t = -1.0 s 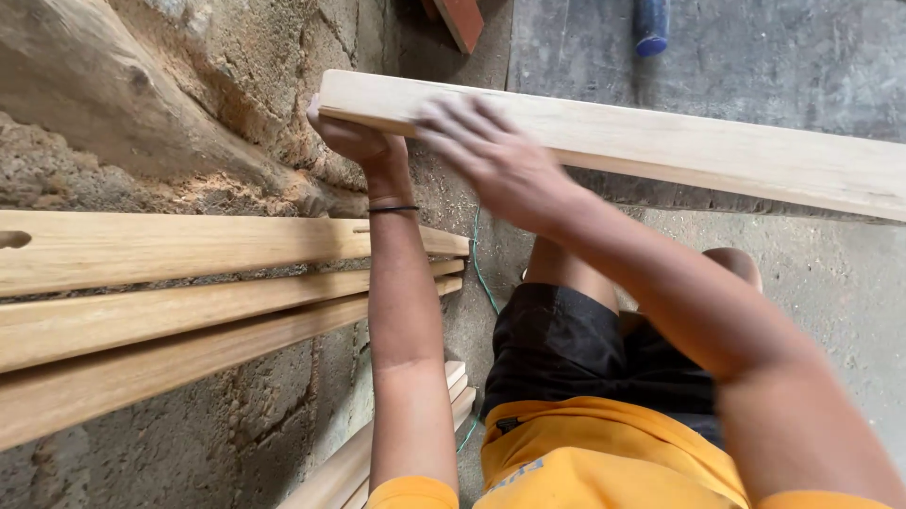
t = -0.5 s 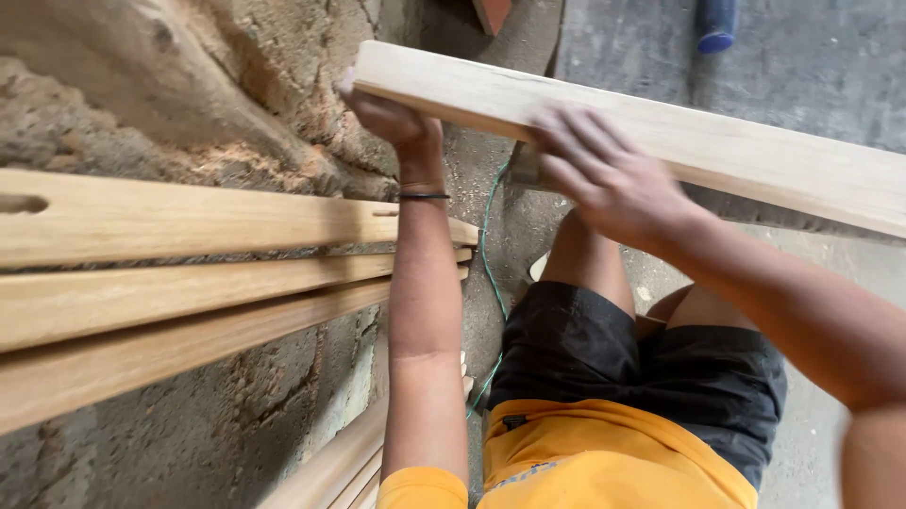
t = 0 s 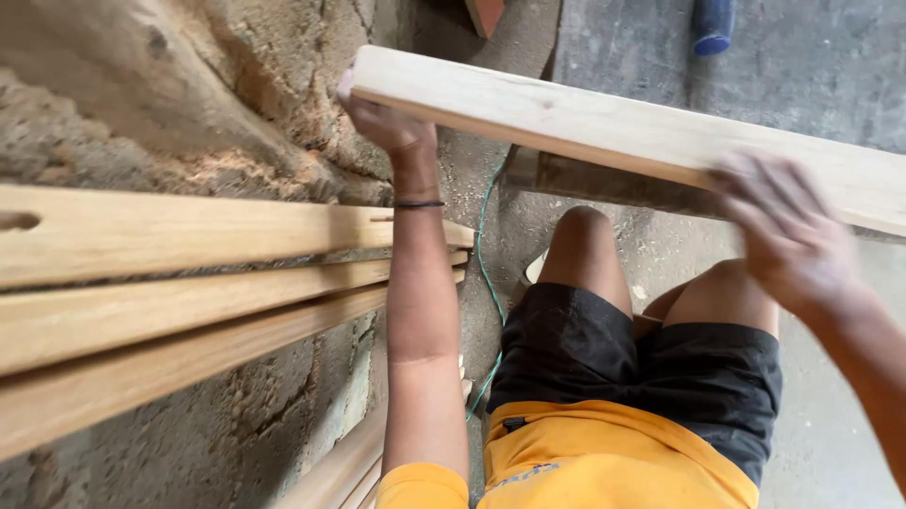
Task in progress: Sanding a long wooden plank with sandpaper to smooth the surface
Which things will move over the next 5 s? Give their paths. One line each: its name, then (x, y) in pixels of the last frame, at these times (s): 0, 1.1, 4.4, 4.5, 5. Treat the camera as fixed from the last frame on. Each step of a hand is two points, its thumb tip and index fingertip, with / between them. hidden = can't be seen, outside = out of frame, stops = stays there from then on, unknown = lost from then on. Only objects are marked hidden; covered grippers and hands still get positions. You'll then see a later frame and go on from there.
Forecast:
long pale wooden plank: (864, 184) outside hidden outside outside
small folded sandpaper piece: (736, 173) (678, 106) hidden outside (583, 100)
left hand: (361, 84)/(357, 73) (360, 80)/(390, 76) (812, 197)/(804, 109) (748, 167)/(728, 92) (437, 99)/(423, 58)
right hand: (751, 208)/(710, 193) (660, 144)/(654, 127) unknown

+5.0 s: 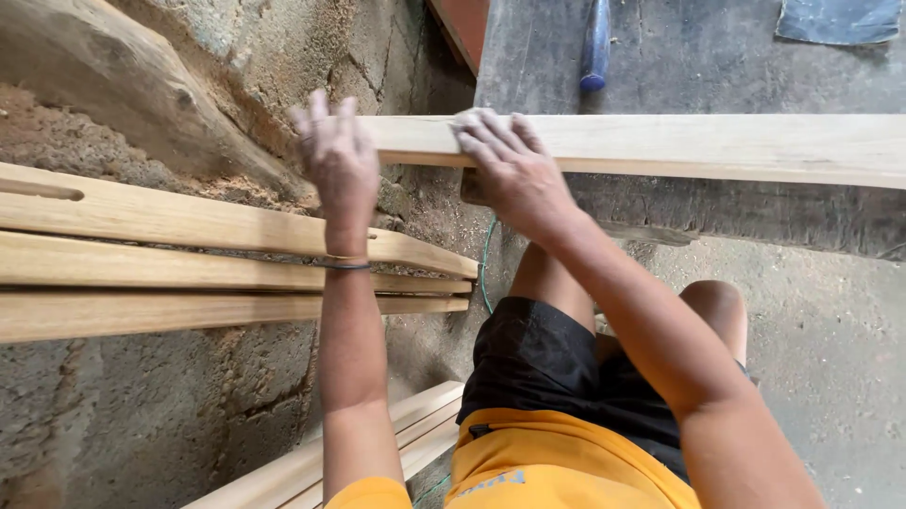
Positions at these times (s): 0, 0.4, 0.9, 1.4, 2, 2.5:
long pale wooden plank: (814, 147) (826, 156) (877, 166) (878, 159) (844, 158) (797, 156)
small folded sandpaper piece: (471, 126) (621, 130) (478, 142) (731, 144) (510, 130) (507, 136)
left hand: (372, 130)/(361, 102) (618, 157)/(631, 110) (482, 157)/(488, 139) (739, 179)/(758, 155) (530, 154)/(547, 131) (504, 134)/(508, 120)
right hand: (484, 165)/(462, 137) (618, 136)/(611, 121) (822, 173)/(875, 143) (800, 173)/(863, 137) (819, 170)/(857, 137) (840, 170)/(854, 145)

